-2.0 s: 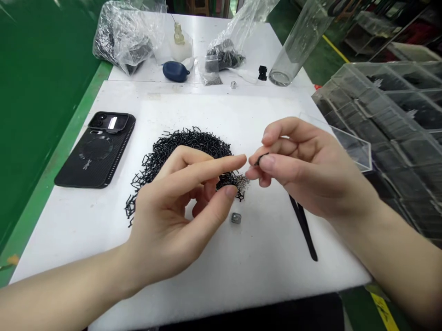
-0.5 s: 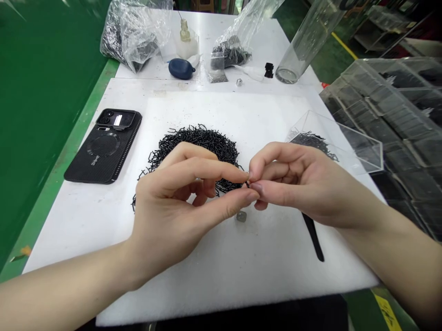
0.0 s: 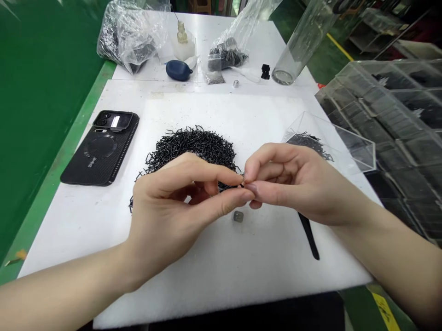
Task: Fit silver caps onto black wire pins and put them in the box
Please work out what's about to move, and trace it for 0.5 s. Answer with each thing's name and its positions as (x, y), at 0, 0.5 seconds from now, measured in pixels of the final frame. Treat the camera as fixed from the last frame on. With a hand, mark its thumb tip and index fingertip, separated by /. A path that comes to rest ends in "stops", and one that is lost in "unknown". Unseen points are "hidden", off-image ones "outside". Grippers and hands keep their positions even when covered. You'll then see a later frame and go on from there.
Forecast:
black wire pin: (244, 182) (317, 102)
left hand: (251, 193)/(241, 191) (239, 208)/(259, 197)
right hand: (240, 214)/(250, 186) (316, 113)/(315, 110)

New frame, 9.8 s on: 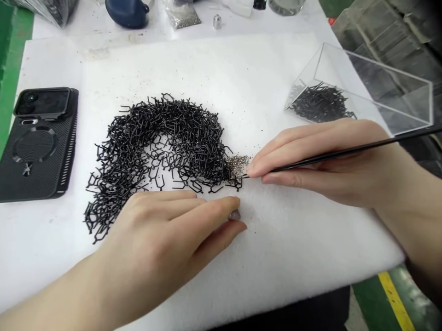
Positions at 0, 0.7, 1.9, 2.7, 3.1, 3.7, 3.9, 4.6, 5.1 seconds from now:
black tweezers: (345, 152) (348, 149) (338, 152) (333, 150) (320, 174) (320, 175) (318, 177) (315, 178) (311, 180)
small silver metal block: (235, 215) (232, 213) (233, 213) (233, 209) (236, 204) stops
left hand: (235, 216)/(232, 213) (229, 211)/(207, 236) (229, 212)/(212, 228) (230, 207)/(215, 226) (232, 201)/(219, 220) (233, 202)/(221, 214) (232, 206)/(219, 217) stops
right hand: (259, 190)/(248, 188) (261, 186)/(252, 185) (259, 187)/(250, 183) (261, 184)/(256, 177) (257, 211)/(253, 214) (256, 207)/(250, 211) (252, 206)/(248, 213) (256, 208)/(252, 214) (255, 209)/(251, 212)

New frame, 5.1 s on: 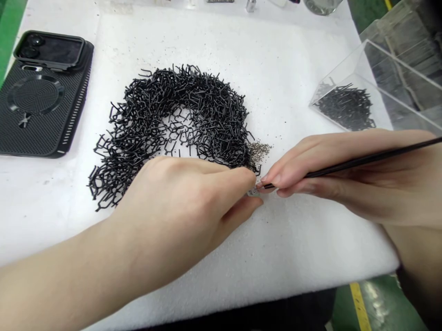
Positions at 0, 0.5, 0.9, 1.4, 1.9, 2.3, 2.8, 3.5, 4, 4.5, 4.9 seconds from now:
black tweezers: (356, 163) (356, 164) (375, 132) (370, 139) (377, 136) (371, 137) (369, 137) (371, 136) (374, 142) (363, 156) (357, 159)
left hand: (247, 192)/(230, 202) (253, 192)/(243, 195) (246, 186)/(225, 210) (247, 185)/(229, 204) (257, 201)/(244, 197) (246, 186)/(229, 201) (246, 183)/(225, 207) (239, 184)/(223, 208) (253, 183)/(227, 208) (249, 181)/(229, 207) (253, 188)/(232, 205)
right hand: (278, 193)/(277, 194) (276, 192)/(277, 196) (277, 158)/(284, 155) (279, 168)/(277, 167) (279, 167)/(276, 165) (278, 163)/(278, 162) (280, 166)/(279, 161) (283, 164)/(282, 160) (286, 187)/(290, 179) (280, 194)/(280, 195) (277, 191)/(278, 195)

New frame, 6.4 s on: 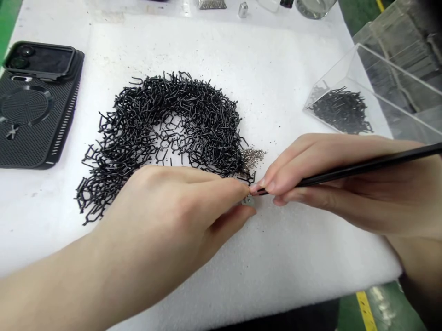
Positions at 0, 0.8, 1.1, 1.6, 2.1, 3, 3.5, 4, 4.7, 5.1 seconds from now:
black tweezers: (356, 170) (352, 171) (350, 173) (349, 171) (345, 179) (344, 181) (352, 179) hidden (340, 232) (340, 232)
small silver metal block: (248, 200) (248, 200) (248, 200) (249, 199) (248, 200) (248, 201) (248, 200) (247, 200) (238, 206) (243, 210)
left hand: (238, 196)/(217, 223) (256, 207)/(239, 209) (238, 195)/(220, 218) (235, 194)/(217, 219) (237, 196)/(221, 220) (240, 201)/(218, 220) (242, 202)/(234, 216) (241, 208)/(234, 209) (231, 212)/(225, 209) (236, 213)/(227, 216)
right hand: (270, 202)/(272, 203) (268, 202)/(266, 204) (271, 207)/(266, 208) (279, 196)/(278, 199) (272, 211)/(266, 218) (273, 209)/(270, 213) (274, 208)/(276, 215) (343, 142)/(341, 132) (281, 118)/(261, 116) (190, 112)/(189, 119)

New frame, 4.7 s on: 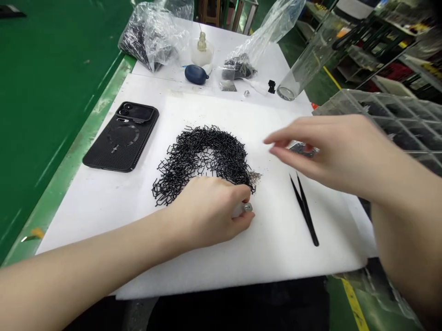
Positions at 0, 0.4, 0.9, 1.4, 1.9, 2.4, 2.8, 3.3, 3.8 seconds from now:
small silver metal block: (247, 207) (251, 209) (250, 208) (249, 207) (251, 204) (250, 183) (250, 173) (256, 166) (257, 168)
black wire pin: hidden hidden (215, 142) (220, 134) (263, 168) (273, 167) (278, 165) (269, 166) (274, 168)
left hand: (243, 211)/(237, 209) (246, 211)/(239, 214) (245, 211)/(239, 215) (246, 210)/(243, 211) (252, 205)/(250, 208) (251, 187)/(263, 181) (260, 184)/(267, 165) (269, 176)/(262, 161) (267, 179)/(260, 164)
right hand: (272, 151)/(262, 150) (221, 144)/(219, 148) (216, 142)/(213, 146) (220, 134)/(215, 135) (261, 169)/(263, 162) (268, 171)/(276, 166) (270, 164)/(278, 166) (267, 171)/(273, 168) (271, 171)/(281, 174)

